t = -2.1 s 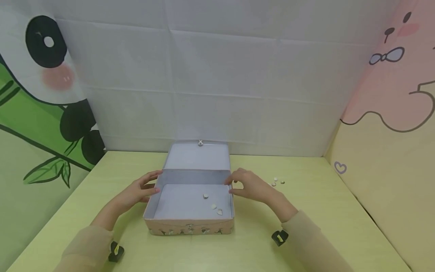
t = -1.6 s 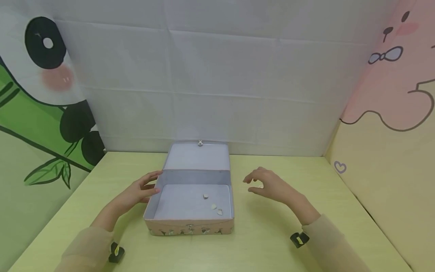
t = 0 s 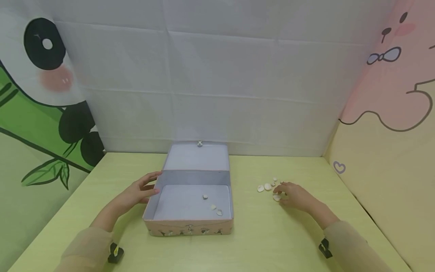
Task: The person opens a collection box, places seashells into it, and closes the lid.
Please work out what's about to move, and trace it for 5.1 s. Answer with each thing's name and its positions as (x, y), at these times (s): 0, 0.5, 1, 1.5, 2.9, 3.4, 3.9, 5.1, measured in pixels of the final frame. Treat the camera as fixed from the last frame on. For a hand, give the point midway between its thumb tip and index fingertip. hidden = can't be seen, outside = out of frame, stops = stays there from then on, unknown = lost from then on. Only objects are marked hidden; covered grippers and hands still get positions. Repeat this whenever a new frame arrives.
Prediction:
white oval seashell: (277, 198) (276, 198) (274, 195) (267, 190) (223, 191) stops
right hand: (270, 196) (268, 198) (268, 196) (259, 192) (216, 192) (217, 189) (229, 182) (251, 187)

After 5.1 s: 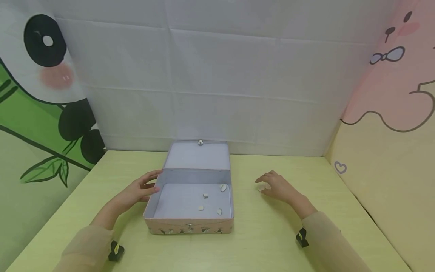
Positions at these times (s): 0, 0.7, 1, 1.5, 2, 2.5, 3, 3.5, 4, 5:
white rounded seashell: (261, 187) (261, 188) (261, 188) (260, 186) (256, 182) (243, 178) (226, 183) (220, 187) (222, 191) (222, 191)
right hand: (252, 186) (252, 188) (253, 189) (252, 187) (247, 183) (234, 180) (218, 183) (212, 188) (215, 188) (246, 182)

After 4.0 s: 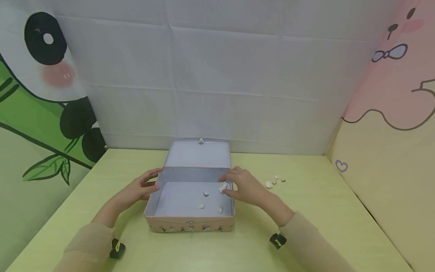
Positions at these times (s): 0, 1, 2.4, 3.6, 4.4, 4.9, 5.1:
large round white seashell: (268, 184) (268, 184) (269, 184) (265, 184) (251, 182) (235, 188) (231, 190)
right hand: (215, 186) (246, 180) (262, 184) (259, 184) (244, 183) (229, 189) (225, 190)

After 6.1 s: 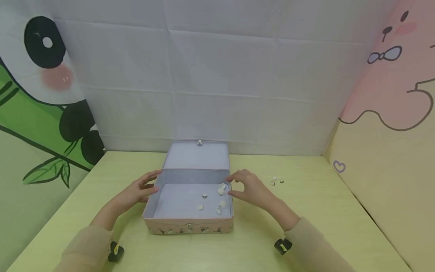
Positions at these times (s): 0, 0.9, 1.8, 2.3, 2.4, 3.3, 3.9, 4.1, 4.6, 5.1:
small brown-rimmed seashell: (273, 183) (273, 183) (273, 183) (273, 183) (272, 181) (271, 183) (270, 182) (267, 179) (259, 174) (242, 177)
right hand: (221, 187) (248, 176) (264, 177) (265, 182) (265, 182) (265, 184) (264, 182) (261, 179) (252, 175) (236, 178)

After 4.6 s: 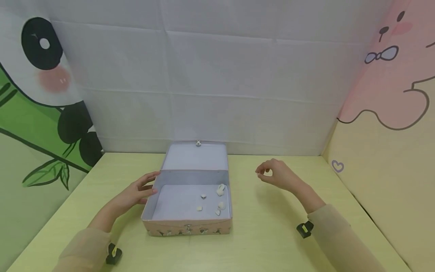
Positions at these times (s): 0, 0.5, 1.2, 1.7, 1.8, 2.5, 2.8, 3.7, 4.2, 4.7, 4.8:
small brown-rimmed seashell: (258, 174) (240, 177) (217, 191) (204, 201) stops
right hand: (251, 175) (235, 178) (211, 192) (210, 191) (210, 191) (226, 180) (240, 178) (274, 177) (280, 181) (274, 181) (274, 181)

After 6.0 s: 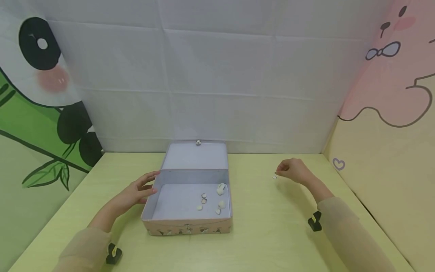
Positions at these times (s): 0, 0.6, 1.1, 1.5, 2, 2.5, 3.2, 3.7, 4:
small dark-edged seashell: (275, 173) (257, 171) (232, 181) (217, 190) (206, 214) stops
right hand: (271, 173) (253, 171) (228, 181) (213, 190) (209, 191) (218, 184) (247, 167) (263, 166) (267, 169)

